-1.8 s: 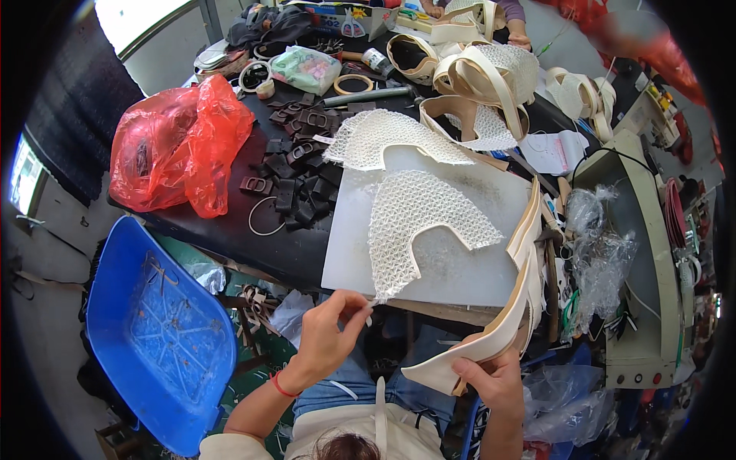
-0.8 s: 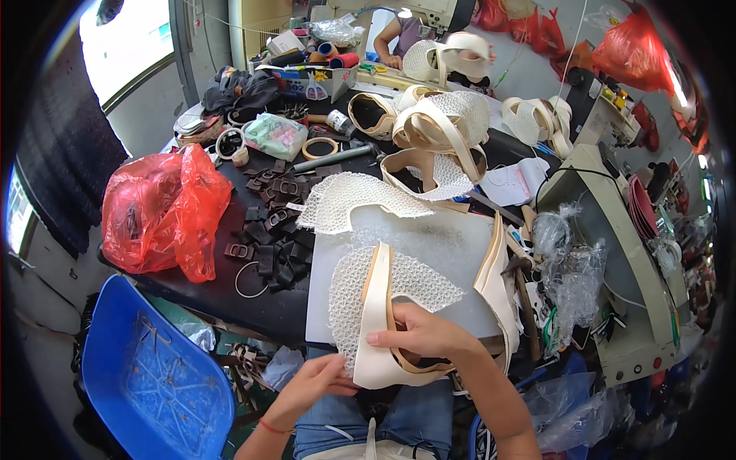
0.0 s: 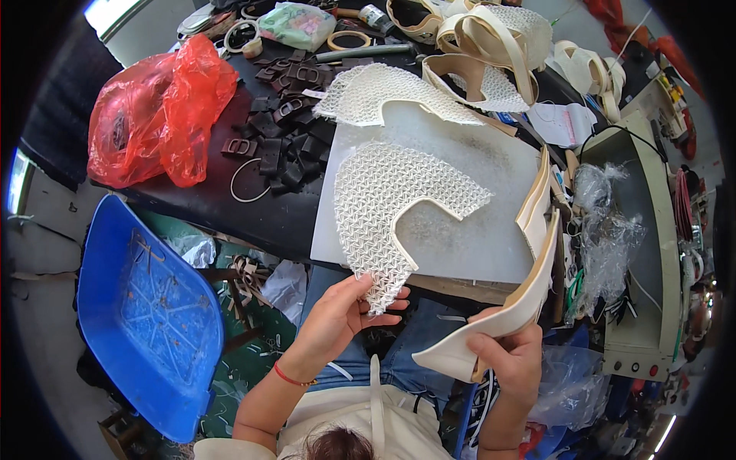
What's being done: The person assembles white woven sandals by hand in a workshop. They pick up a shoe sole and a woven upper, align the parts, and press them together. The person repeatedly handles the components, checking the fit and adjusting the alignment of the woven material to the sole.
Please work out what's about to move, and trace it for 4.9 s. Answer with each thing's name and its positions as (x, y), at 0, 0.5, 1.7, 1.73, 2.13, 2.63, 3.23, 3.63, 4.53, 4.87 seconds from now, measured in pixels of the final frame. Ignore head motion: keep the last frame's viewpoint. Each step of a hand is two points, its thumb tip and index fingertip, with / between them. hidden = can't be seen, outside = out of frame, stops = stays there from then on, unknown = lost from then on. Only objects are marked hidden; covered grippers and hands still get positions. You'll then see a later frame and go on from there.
white woven sandal upper: (385, 190) (378, 219) (360, 239) (361, 241) (362, 243) (340, 236) (339, 238) (355, 238) (377, 201) (427, 209)
cream leather sandal strap piece: (495, 329) (454, 309) (445, 311) (446, 311) (440, 307) (416, 307) (413, 312) (421, 310) (411, 281) (349, 249)
left hand: (370, 277)/(394, 277) (386, 318)/(398, 314) (398, 339)/(402, 315) (398, 339)/(403, 314) (408, 336)/(410, 293) (392, 329)/(392, 299) (385, 323)/(386, 297) (381, 346)/(387, 320) (377, 322)/(316, 279) (322, 290)/(314, 246)
right hand: (469, 341)/(472, 322) (435, 321)/(436, 308) (420, 326)/(426, 306) (420, 326)/(428, 303) (423, 358)/(440, 321) (410, 354)/(414, 334) (399, 354)/(402, 333) (416, 313)/(411, 299) (405, 305)/(405, 289) (357, 305)/(345, 272)

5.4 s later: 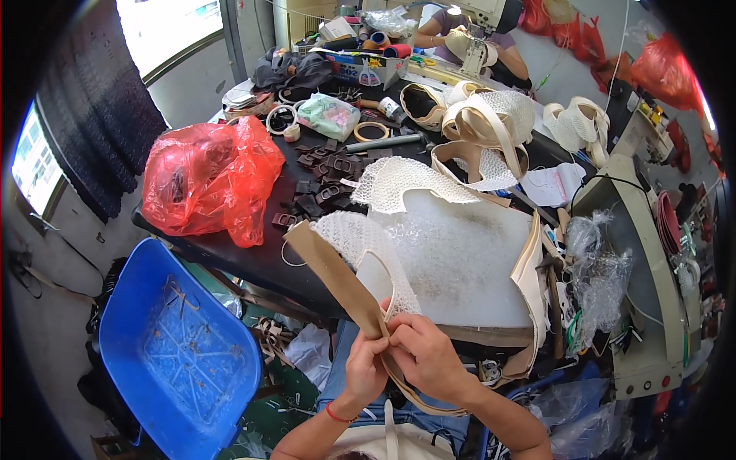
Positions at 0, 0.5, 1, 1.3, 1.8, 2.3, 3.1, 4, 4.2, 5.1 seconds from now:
white woven sandal upper: (362, 236) (356, 241) (354, 243) (359, 245) (363, 251) (469, 231) (422, 209) (428, 226) (436, 225) (425, 231)
cream leather sandal strap piece: (362, 305) (367, 322) (374, 319) (388, 329) (392, 338) (512, 277) (449, 303) (451, 315) (455, 317) (450, 331)
left hand: (382, 337)/(384, 302) (365, 315)/(379, 303) (382, 325)/(390, 305) (361, 313)/(373, 296) (358, 312)/(368, 305) (478, 294)/(499, 260) (433, 373)/(452, 338) (474, 346)/(486, 323) (476, 345)/(489, 327) (449, 350)/(457, 331)
right hand: (392, 349)/(393, 341) (400, 332)/(409, 316) (397, 358)/(398, 345) (402, 348)/(426, 321) (419, 325)/(426, 336) (403, 411)/(418, 372) (484, 386)/(499, 358) (486, 339)/(500, 321) (481, 343)/(499, 332) (494, 351)/(504, 348)

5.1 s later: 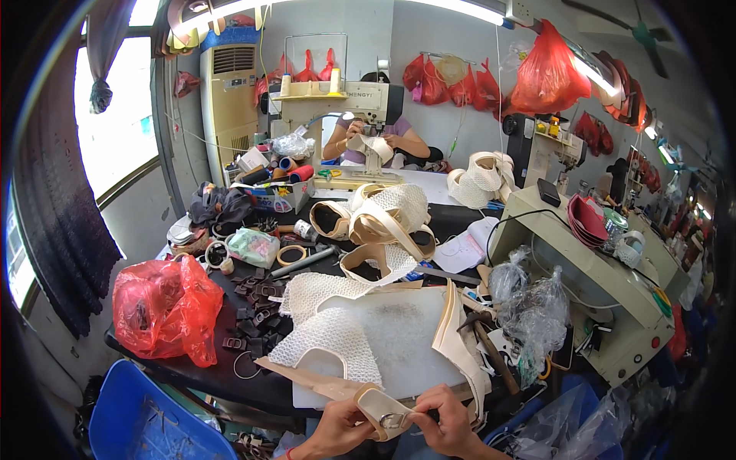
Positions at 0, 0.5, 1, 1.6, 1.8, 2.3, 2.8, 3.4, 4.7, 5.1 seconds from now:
white woven sandal upper: (331, 333) (337, 333) (329, 331) (329, 332) (328, 331) (322, 335) (392, 353) (391, 385) (396, 376) (395, 380)
cream leather sandal strap piece: (374, 402) (377, 399) (368, 396) (368, 398) (373, 400) (377, 403) (403, 430) (419, 424) (406, 434) (398, 439)
left hand: (383, 418)/(386, 402) (382, 410)/(389, 400) (378, 416)/(372, 402) (295, 364)/(278, 344) (295, 361)/(277, 349) (303, 361)/(317, 370) (406, 381)/(411, 376) (412, 397)/(426, 399) (399, 429)/(387, 419) (391, 434)/(380, 431)
right hand: (414, 408)/(422, 404) (398, 406)/(403, 401) (393, 410)/(403, 402) (415, 413)/(416, 405) (393, 435)/(390, 425) (373, 451)/(370, 442) (412, 442)/(410, 430) (432, 418)/(451, 398) (428, 425)/(432, 419) (407, 428)/(408, 421)

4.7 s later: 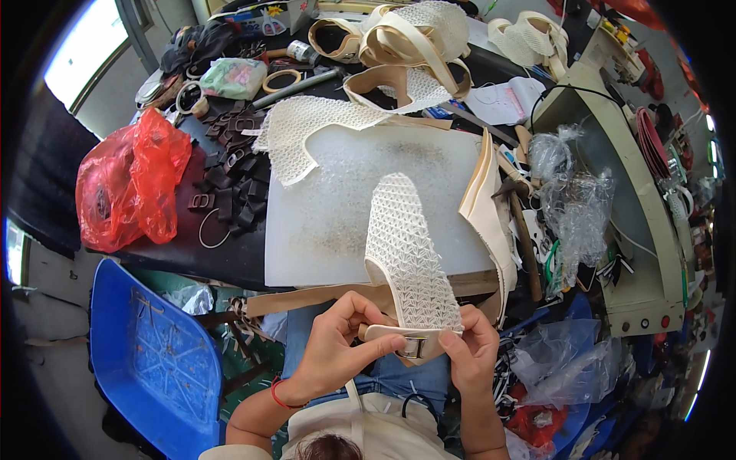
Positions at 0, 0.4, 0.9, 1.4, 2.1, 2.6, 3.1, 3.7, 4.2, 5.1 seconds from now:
white woven sandal upper: (405, 251) (398, 257) (391, 251) (391, 246) (411, 228) (450, 14) outside stops
cream leather sandal strap piece: (408, 343) (399, 346) (387, 348) (370, 320) (309, 316) outside (424, 17) stops
white woven sandal upper: (299, 121) (299, 121) (299, 121) (299, 121) (299, 121) (299, 121) (294, 124) (374, 317) (382, 334) (386, 310)
left hand: (400, 340)/(385, 317) (389, 344)/(374, 334) (386, 343)/(385, 326) (359, 328)/(366, 305) (312, 317)/(313, 295) (411, 1)/outside (289, 178)/(305, 167) (413, 278)/(409, 267) (414, 284)/(417, 285) (392, 260)/(389, 257)
right hand: (440, 336)/(445, 326) (411, 334)/(413, 321) (410, 340)/(408, 307) (393, 341)/(398, 299) (354, 351)/(366, 318) (391, 284)/(396, 274) (394, 270)/(399, 265) (439, 286)/(442, 263) (440, 288)/(444, 279) (489, 319)/(482, 313)

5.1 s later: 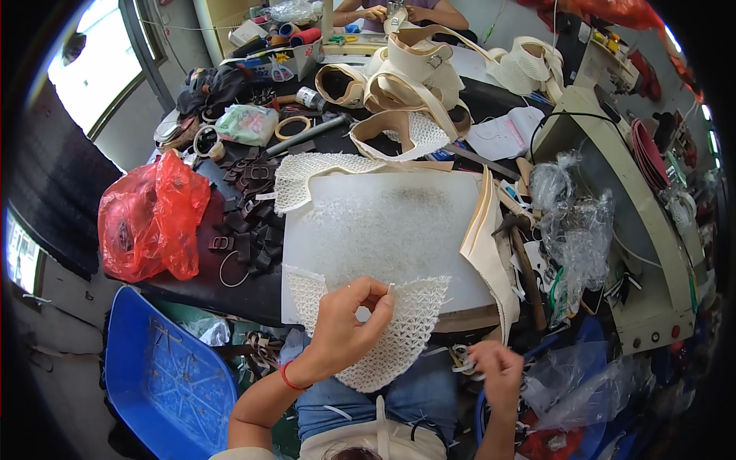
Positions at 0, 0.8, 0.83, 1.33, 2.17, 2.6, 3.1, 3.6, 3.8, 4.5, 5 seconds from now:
white woven sandal upper: (391, 345) (373, 319) (373, 320) (366, 343) (356, 368) (355, 363) (322, 316) (365, 233) (364, 230) (360, 237) (360, 237)
cream leather sandal strap piece: (485, 251) (485, 251) (485, 251) (485, 251) (485, 251) (485, 251) (485, 251) (484, 262) (496, 262) (488, 345) (482, 351)
left hand: (389, 301)/(388, 297) (298, 289)/(302, 280) (300, 289)/(304, 279) (323, 304)/(332, 301) (335, 329)/(330, 333) (340, 324)/(340, 324) (342, 249)/(353, 241) (364, 276)/(362, 247) (393, 285)/(391, 259) (418, 361)/(428, 373) (414, 377)/(426, 387)
right hand: (485, 349)/(479, 344) (441, 310)/(438, 301) (443, 312)/(440, 301) (339, 308)/(338, 290) (348, 332)/(341, 320) (359, 325)/(360, 319) (500, 348)/(504, 339) (487, 289)/(507, 265) (489, 291)/(518, 263) (456, 391)/(462, 375) (442, 414)/(448, 402)

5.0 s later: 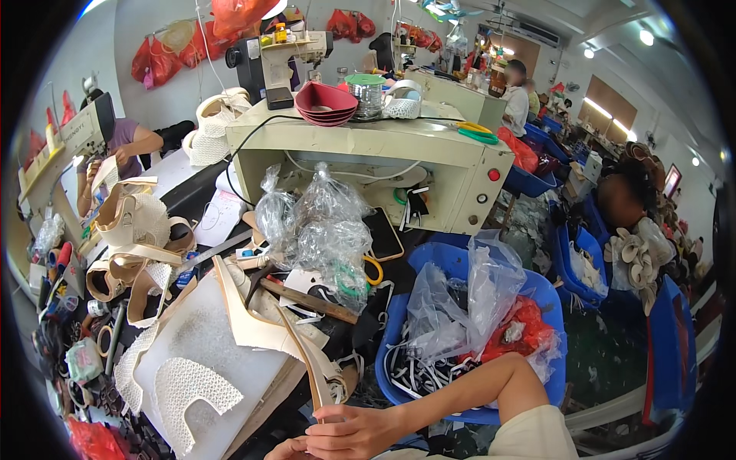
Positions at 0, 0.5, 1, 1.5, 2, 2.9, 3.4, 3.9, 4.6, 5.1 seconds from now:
white woven sandal upper: (186, 385) (186, 385) (186, 385) (186, 385) (186, 385) (212, 411) (224, 417) (230, 420) (227, 426) (228, 432)
cream leather sandal strap piece: (320, 385) (333, 398) (346, 393) (299, 409) (278, 435) (265, 417) (248, 427) (250, 436) (252, 437) (243, 444)
left hand: (300, 442)/(317, 440) (320, 439)/(330, 433) (323, 434)/(338, 424) (326, 435)/(313, 409) (297, 446)/(299, 430) (252, 456)/(255, 442) (285, 455)/(286, 440) (293, 457)/(298, 451) outside/(285, 448) outside/(276, 444)
right hand: (330, 453)/(317, 445) outside outside (324, 421)/(312, 410) (307, 439)/(291, 407) (305, 412)/(294, 389) (293, 434)/(281, 408) (285, 439)/(278, 420) (287, 442)/(278, 419) (282, 450)/(276, 439)

